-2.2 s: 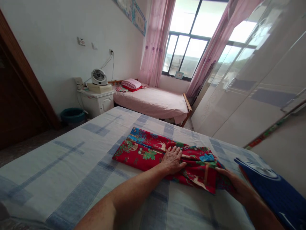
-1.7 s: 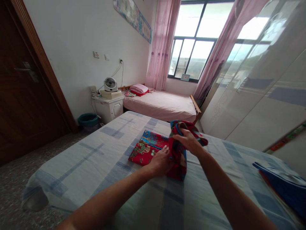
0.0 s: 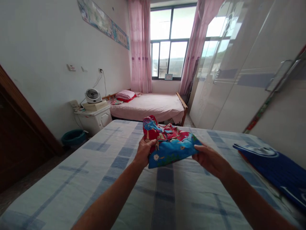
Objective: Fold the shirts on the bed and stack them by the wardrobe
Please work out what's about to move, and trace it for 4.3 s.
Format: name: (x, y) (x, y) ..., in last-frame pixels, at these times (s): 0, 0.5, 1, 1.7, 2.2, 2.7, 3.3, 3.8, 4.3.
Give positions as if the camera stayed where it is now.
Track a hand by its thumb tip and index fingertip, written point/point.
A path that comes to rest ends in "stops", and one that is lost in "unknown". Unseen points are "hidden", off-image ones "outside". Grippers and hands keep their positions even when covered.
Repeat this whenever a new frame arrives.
red and blue patterned shirt: (170, 144) (170, 169) (174, 167) (172, 165) (172, 165) (172, 165) (172, 158) (212, 133) (289, 177)
left hand: (158, 142)/(155, 137) (152, 154)/(149, 156) (155, 149)/(154, 148) (159, 156)/(161, 149) (161, 161)/(161, 153) (176, 199)/(185, 187) (169, 179)/(173, 175) (158, 159)/(163, 162) (161, 161)/(164, 165)
right hand: (193, 148)/(191, 144) (189, 159)/(188, 158) (186, 152)/(185, 152) (182, 155)/(181, 146) (182, 155)/(184, 148) (208, 170)/(205, 184) (177, 169)/(180, 173) (232, 120)/(230, 123) outside

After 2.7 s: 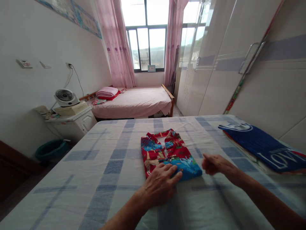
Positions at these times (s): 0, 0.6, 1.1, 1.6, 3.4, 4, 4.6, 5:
red and blue patterned shirt: (167, 155) (168, 151) (202, 119) (263, 145) hidden (258, 136) (142, 155) (156, 140)
navy LOVE shirt: (262, 146) (262, 146) (262, 146) hidden hidden hidden (167, 147) (170, 126)
orange shirt: hidden outside hidden hidden hidden hidden (174, 149) (175, 126)
white shirt with green print: hidden hidden hidden hidden hidden hidden (178, 148) (178, 128)
left hand: (178, 189)/(185, 175) (169, 172)/(172, 167) (154, 155)/(160, 156) (158, 156)/(162, 159) (151, 156)/(152, 149) (151, 154)/(153, 147) (155, 153)/(154, 145) (161, 130)/(160, 128)
right hand: (202, 154)/(201, 168) (174, 161)/(178, 163) (219, 104)/(217, 107) outside unknown

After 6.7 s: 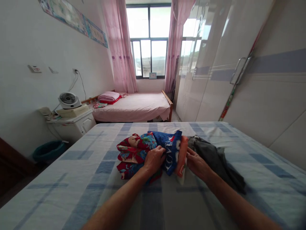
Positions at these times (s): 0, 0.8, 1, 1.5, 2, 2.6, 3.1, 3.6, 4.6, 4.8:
red and blue patterned shirt: (135, 156) (135, 156) (135, 156) (135, 156) (135, 156) (135, 156) (112, 165) (29, 161) (36, 200) (36, 200)
navy LOVE shirt: (168, 148) (142, 144) (127, 140) (140, 153) (137, 155) (155, 157) (124, 144) (93, 140) (111, 153) (111, 153)
orange shirt: (182, 156) (156, 149) (156, 149) (155, 152) (171, 135) (177, 137) (138, 126) (95, 116) (115, 140) (115, 140)
white shirt with green print: (182, 176) (183, 141) (187, 143) (181, 153) (181, 153) (181, 153) (181, 153) (185, 154) (133, 131) (108, 119)
dark grey Snoopy T-shirt: (214, 160) (214, 160) (214, 160) (214, 160) (214, 160) (214, 160) (214, 160) (214, 160) (214, 160) (207, 153)
left hand: (166, 154)/(166, 153) (126, 127)/(128, 126) (113, 125)/(115, 123) (136, 150)/(137, 151) (132, 144)/(132, 143) (162, 144)/(160, 135) (108, 108)/(113, 109) (89, 113)/(92, 115) (116, 112)/(117, 115) (91, 99)/(94, 99)
right hand: (183, 152)/(179, 149) (194, 125)/(193, 125) (203, 125)/(202, 124) (153, 154)/(154, 154) (182, 122)/(181, 122) (175, 130)/(172, 130) (199, 145)/(198, 145) (193, 138)/(190, 138) (193, 146)/(194, 143) (198, 147)/(199, 147)

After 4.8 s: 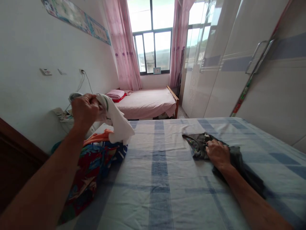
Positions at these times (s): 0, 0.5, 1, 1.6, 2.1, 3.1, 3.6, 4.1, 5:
white shirt with green print: (112, 120) (92, 150) (81, 150) stops
dark grey Snoopy T-shirt: (224, 160) (187, 148) (140, 188) (100, 184) (106, 169) (95, 170) (138, 171) (169, 172) (198, 155)
left hand: (95, 100)/(98, 100) (104, 142)/(107, 139) (137, 159)/(141, 160) (104, 136)/(107, 132) (93, 183)/(78, 168) (88, 140)/(99, 137) (142, 166)/(143, 156) (150, 168)/(150, 158) (150, 159)/(156, 162)
right hand: (208, 147)/(209, 147) (195, 127)/(194, 125) (161, 170)/(160, 171) (159, 143)/(158, 145) (165, 162)/(163, 161) (165, 163)/(162, 163) unknown

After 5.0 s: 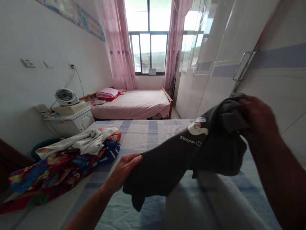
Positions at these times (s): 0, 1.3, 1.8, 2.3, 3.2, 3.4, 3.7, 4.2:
dark grey Snoopy T-shirt: (191, 150) (159, 159) (189, 174) (173, 97) (170, 154) (172, 154) (171, 156) (170, 150)
left hand: (144, 157)/(150, 159) (136, 158)/(139, 159) (116, 185)/(122, 184) (135, 75)/(139, 71) (130, 177)/(136, 173) (128, 166)/(132, 166) (130, 181)/(133, 167) (116, 165)/(122, 161)
right hand: (228, 100)/(228, 97) (154, 167)/(148, 163) unknown

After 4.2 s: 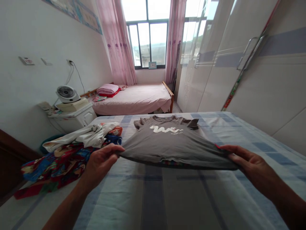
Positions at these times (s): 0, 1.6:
dark grey Snoopy T-shirt: (170, 142) (169, 153)
left hand: (117, 155)/(123, 152) (149, 128)/(147, 125)
right hand: (227, 153)/(220, 148) (195, 123)/(197, 122)

